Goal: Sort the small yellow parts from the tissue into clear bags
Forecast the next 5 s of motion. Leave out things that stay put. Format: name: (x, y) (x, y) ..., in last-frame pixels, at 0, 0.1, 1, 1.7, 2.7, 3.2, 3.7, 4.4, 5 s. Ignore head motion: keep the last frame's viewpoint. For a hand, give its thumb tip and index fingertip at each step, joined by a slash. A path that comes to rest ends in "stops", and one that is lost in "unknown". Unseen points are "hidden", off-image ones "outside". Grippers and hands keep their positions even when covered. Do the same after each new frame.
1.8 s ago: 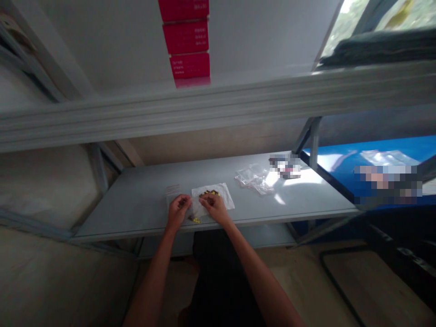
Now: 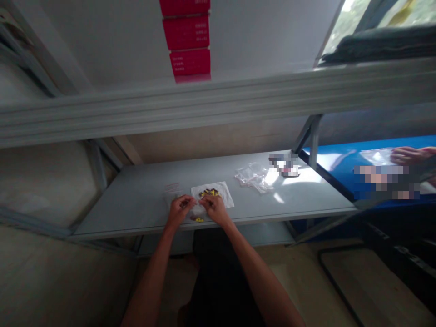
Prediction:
clear zip bag with yellow parts: (197, 212) (197, 211) (179, 200) (174, 196) stops
clear zip bag with yellow parts: hidden hidden hidden (247, 175) (188, 200) (193, 203) (188, 201) (185, 199) (190, 201)
left hand: (195, 200)/(195, 203) (195, 200)/(195, 203) (181, 198)/(181, 191) (186, 198)/(182, 186) (190, 194)/(190, 191) (196, 198)/(197, 194) (191, 194)/(190, 192) (183, 192)/(186, 194) (190, 194)/(192, 192)
right hand: (199, 200)/(202, 209) (199, 200)/(203, 210) (213, 189)/(209, 196) (245, 179)/(241, 177) (201, 194)/(199, 196) (197, 195)/(193, 189) (196, 198)/(193, 191) (206, 194)/(204, 196) (204, 191)/(201, 192)

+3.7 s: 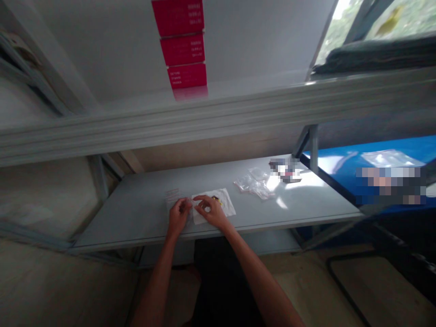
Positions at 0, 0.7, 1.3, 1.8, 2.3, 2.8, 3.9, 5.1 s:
left hand: (191, 203)/(190, 201) (184, 202)/(186, 203) (190, 204)/(193, 201) (194, 205)/(197, 203) (183, 201)/(185, 204) (185, 202)/(189, 206) (195, 205)/(197, 207) (189, 202)/(192, 208)
right hand: (196, 207)/(193, 201) (207, 203)/(204, 205) (205, 200)/(202, 201) (198, 207)/(194, 205) (208, 205)/(204, 201) (206, 205)/(204, 202) (199, 203)/(197, 204) (205, 204)/(203, 202)

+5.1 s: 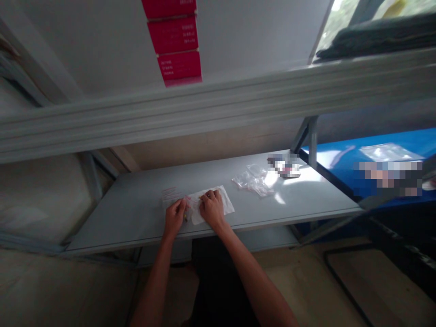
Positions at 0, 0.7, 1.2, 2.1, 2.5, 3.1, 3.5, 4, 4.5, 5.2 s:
right hand: (203, 202)/(200, 200) (199, 200)/(199, 202) (200, 199)/(194, 197) (199, 201)/(195, 202) (204, 201)/(201, 202) (196, 203)/(195, 205) (197, 206)/(195, 196) (195, 205)/(194, 207) stops

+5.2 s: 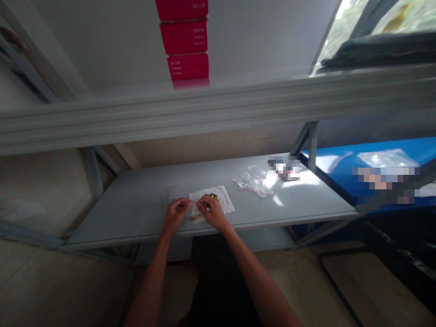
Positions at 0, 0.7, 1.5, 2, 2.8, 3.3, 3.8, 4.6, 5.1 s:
clear zip bag with yellow parts: (195, 212) (192, 213) (195, 213) (195, 212) (175, 209) (177, 203) (171, 211) stops
small clear zip bag: hidden hidden hidden hidden hidden hidden (230, 180) (196, 210) (202, 212)
left hand: (192, 203)/(192, 204) (193, 204)/(192, 206) (192, 204)/(192, 206) (193, 203)/(193, 206) (169, 199)/(168, 202) (184, 208)/(182, 196) (186, 206)/(184, 194) (197, 200)/(194, 195) (205, 205)/(204, 197)
right hand: (197, 204)/(197, 208) (197, 204)/(197, 208) (198, 202)/(197, 207) (197, 202)/(195, 207) (205, 194)/(200, 204) (222, 191)/(218, 185) (230, 186)/(225, 184) (206, 205)/(203, 205) (212, 201)/(208, 201)

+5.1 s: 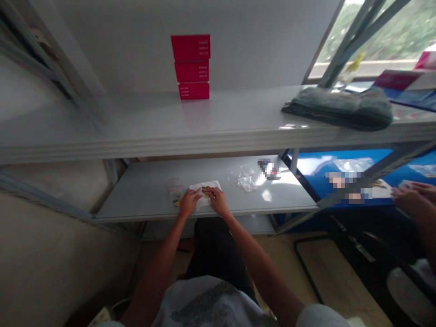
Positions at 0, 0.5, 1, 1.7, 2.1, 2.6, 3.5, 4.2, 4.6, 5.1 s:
left hand: (202, 195)/(202, 189) (197, 193)/(196, 188) (195, 193)/(195, 189) (199, 196)/(200, 192) (201, 197)/(202, 192) (194, 192)/(193, 191) (200, 195)/(202, 194) (203, 197)/(205, 198) (196, 193)/(200, 193) (202, 196)/(204, 198)

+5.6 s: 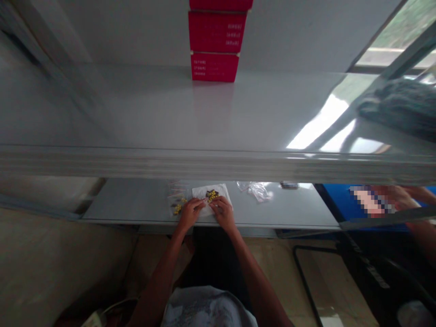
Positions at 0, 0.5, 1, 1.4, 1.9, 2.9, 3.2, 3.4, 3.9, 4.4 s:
small clear zip bag: (204, 210) (198, 207) (203, 209) (201, 209) (200, 212) (204, 218) stops
left hand: (205, 203)/(209, 202) (197, 199)/(200, 194) (204, 203)/(207, 200) (201, 201)/(203, 198) (201, 203)/(202, 203) (204, 206)/(204, 207) stops

